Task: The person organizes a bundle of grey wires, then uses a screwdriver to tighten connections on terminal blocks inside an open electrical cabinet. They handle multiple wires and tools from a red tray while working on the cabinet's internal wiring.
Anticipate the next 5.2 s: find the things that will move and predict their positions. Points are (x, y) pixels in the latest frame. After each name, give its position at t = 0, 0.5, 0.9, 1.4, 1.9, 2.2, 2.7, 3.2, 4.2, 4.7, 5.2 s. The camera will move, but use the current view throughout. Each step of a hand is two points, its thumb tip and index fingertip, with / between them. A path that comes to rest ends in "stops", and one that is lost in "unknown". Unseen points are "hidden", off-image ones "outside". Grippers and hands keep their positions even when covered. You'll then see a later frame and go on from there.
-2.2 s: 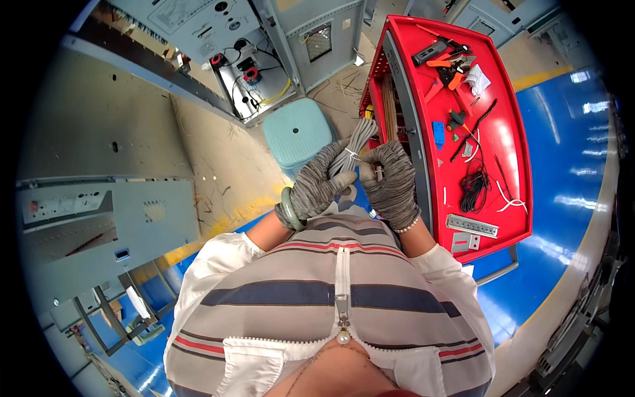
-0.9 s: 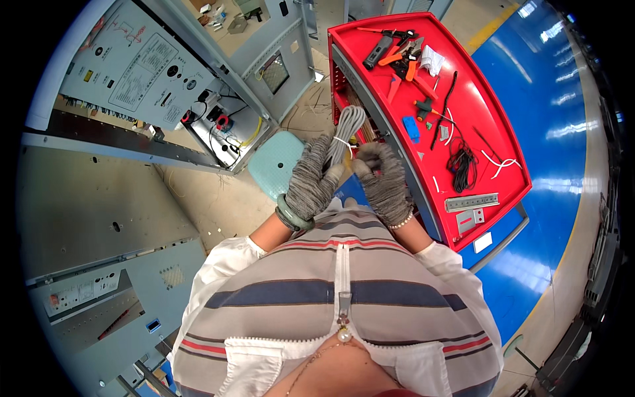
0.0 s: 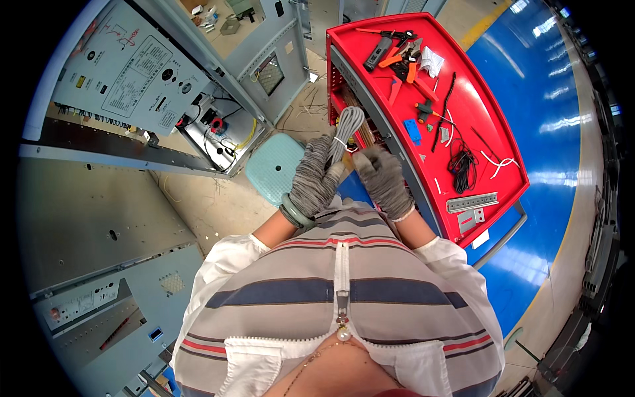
grey cable bundle: (343, 136) (353, 147) (348, 151) (348, 148) (350, 148) (344, 143) (342, 147) (350, 150) (374, 173) (377, 156) (374, 161)
white twist tie: (343, 143) (349, 156) (346, 159) (346, 154) (353, 153) (341, 150) (339, 152) (348, 157) (372, 178) (378, 166) (375, 166)
left hand: (339, 165)/(331, 131) (341, 172)/(342, 139) (342, 179)/(338, 145) (339, 173)/(336, 143) (338, 175)/(341, 146) (333, 164)/(332, 137) (332, 169)/(329, 140) (338, 176)/(338, 151) (361, 188)/(366, 168) (363, 176)/(365, 151) (363, 177)/(361, 158)
right hand: (357, 160)/(360, 161) (354, 168)/(347, 174) (353, 174)/(357, 164) (355, 169)/(350, 176) (368, 159)/(365, 161) (345, 173)/(344, 177) (345, 167)/(345, 156) (357, 166)/(349, 173) (372, 190)/(378, 184) (376, 186)/(369, 194) (382, 180)/(386, 175)

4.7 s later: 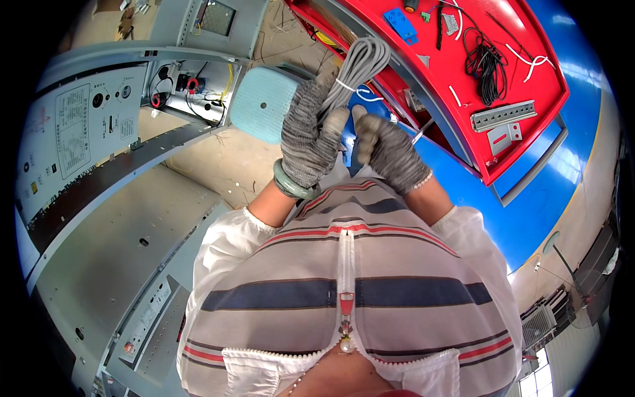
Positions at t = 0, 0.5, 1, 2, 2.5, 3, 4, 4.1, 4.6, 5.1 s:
grey cable bundle: (351, 77) (350, 85) (345, 82) (350, 95) (348, 77) (306, 68) (285, 94) (280, 102) (275, 109) (284, 110)
white twist tie: (357, 91) (351, 95) (345, 94) (352, 103) (345, 87) (350, 83) hidden hidden hidden hidden
left hand: (340, 111)/(331, 76) (340, 114)/(331, 84) (332, 115)/(329, 83) (329, 124)/(334, 86) (329, 99)/(332, 74) (290, 101)/(299, 68) (250, 104)/(248, 79) (250, 101)/(247, 78) (249, 104)/(246, 80) (255, 107)/(257, 88)
right hand: (366, 116)/(359, 128) (366, 113)/(371, 103) (368, 104)/(371, 92) (363, 107)/(356, 115) (359, 99)/(358, 97) (369, 98)/(367, 101) (324, 96)/(322, 74) (321, 114)/(315, 87) (296, 115)/(298, 83) (319, 114)/(321, 95)

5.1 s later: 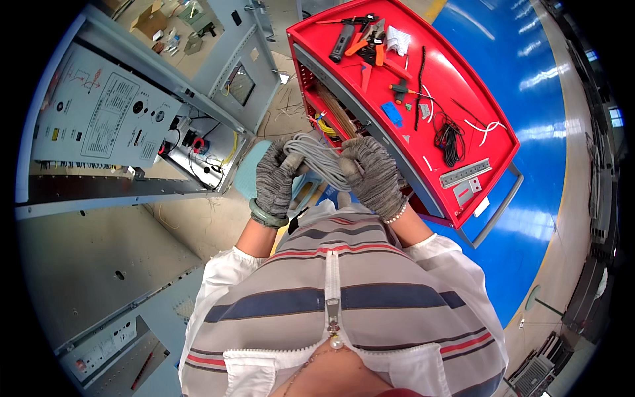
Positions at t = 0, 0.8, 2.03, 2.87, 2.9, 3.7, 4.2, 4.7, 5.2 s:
grey cable bundle: (317, 159) (305, 146) (312, 182) (318, 173) (320, 168) (314, 145) (331, 165) (344, 173) (348, 179)
left hand: (297, 153)/(298, 141) (278, 160)/(278, 148) (305, 181)/(303, 181) (318, 196)/(316, 180) (320, 197)/(320, 184) (153, 225)/(153, 222) (317, 180)/(307, 154) (322, 188)/(328, 191) (339, 188)/(340, 187)
right hand: (342, 164)/(345, 152) (350, 173)/(345, 172) (342, 183)/(339, 175) (330, 155)/(331, 143) (333, 149)/(334, 136) (521, 106)/(520, 101) (344, 149)/(337, 156) (386, 137)/(377, 145) (358, 160)/(349, 171)

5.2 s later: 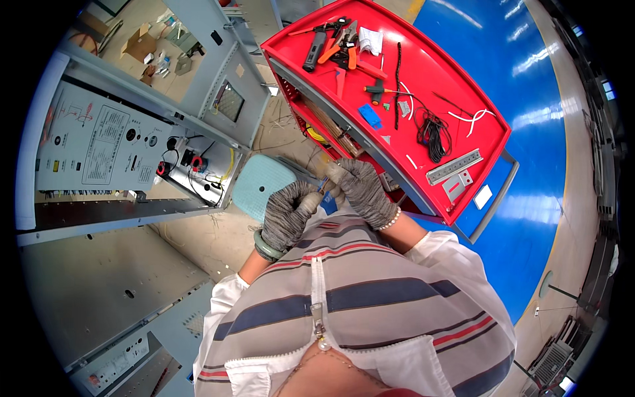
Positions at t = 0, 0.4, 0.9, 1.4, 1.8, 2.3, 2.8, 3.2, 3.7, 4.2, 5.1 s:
grey cable bundle: (323, 188) (265, 192) (225, 203) (221, 203) (240, 202) (244, 203) (253, 199) (258, 186) (278, 171) (290, 178) (307, 163)
black and orange screwdriver: (377, 90) (377, 90) (377, 90) (377, 90) (376, 90) (374, 97) (453, 79) (503, 111) (301, 173) (319, 155) (322, 164)
left hand: (316, 197)/(318, 196) (265, 199)/(264, 198) (225, 207)/(226, 211) (221, 209)/(221, 212) (240, 208)/(241, 211) (241, 211)/(242, 211) (250, 208)/(252, 207) (256, 203)/(258, 190) (284, 188)/(273, 170) (285, 184)/(290, 181) (301, 186)/(302, 191)
right hand: (329, 168)/(324, 179) (378, 157)/(375, 156) (382, 144)/(383, 136) (389, 116)/(393, 107) (371, 99)/(371, 90) (369, 104)/(373, 95) (444, 79)/(455, 73) (500, 106)/(500, 100) (287, 182)/(289, 176) (305, 163)/(312, 159) (304, 170)/(310, 174)

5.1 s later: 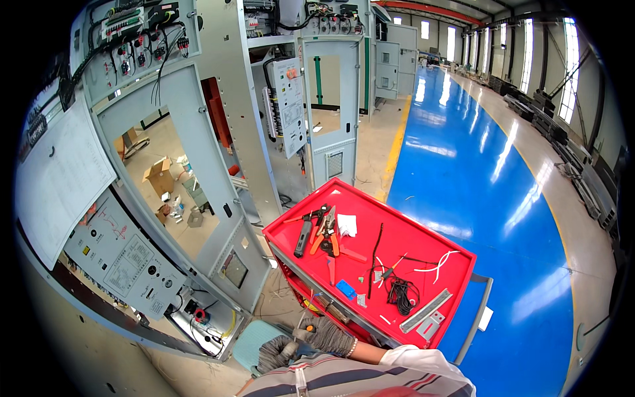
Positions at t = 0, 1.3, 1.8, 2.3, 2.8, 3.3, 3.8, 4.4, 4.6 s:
grey cable bundle: (298, 328) outside outside outside outside outside outside outside outside
black and orange screwdriver: (309, 329) (254, 362) outside outside outside outside hidden outside outside
left hand: (293, 344)/(294, 348) outside outside outside outside outside outside unknown
right hand: (295, 333)/(300, 336) (225, 352)/(234, 353) outside outside outside outside unknown

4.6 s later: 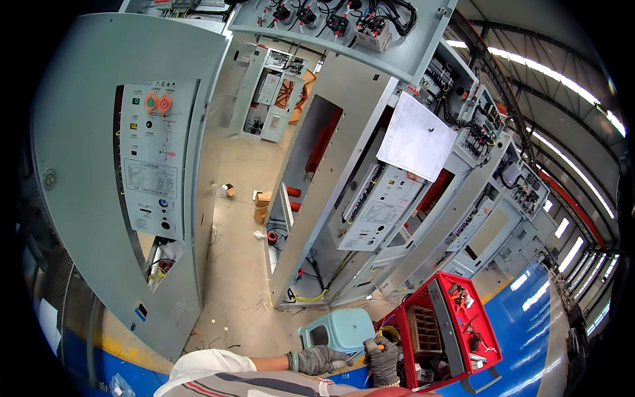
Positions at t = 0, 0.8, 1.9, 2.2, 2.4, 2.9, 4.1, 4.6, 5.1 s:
grey cable bundle: (355, 355) (377, 351) (380, 332) (402, 324) (414, 321) (445, 305) (432, 294) (431, 292) (420, 283)
black and orange screwdriver: (379, 346) (438, 353) (443, 382) (449, 365) (458, 348) (465, 347) (493, 355) (463, 329) (454, 330)
left hand: (346, 364)/(351, 363) (323, 355)/(328, 351) (276, 267)/(275, 266) (305, 261)/(302, 259) (314, 255)/(309, 252) (386, 227)/(379, 222) unknown
right hand: (369, 341)/(367, 348) (437, 341)/(433, 347) (464, 364)/(459, 367) (461, 346)/(456, 350) (460, 335)/(456, 338) (473, 334)/(469, 335) (506, 347)/(501, 347) (464, 326)/(463, 327) (456, 326)/(456, 328)

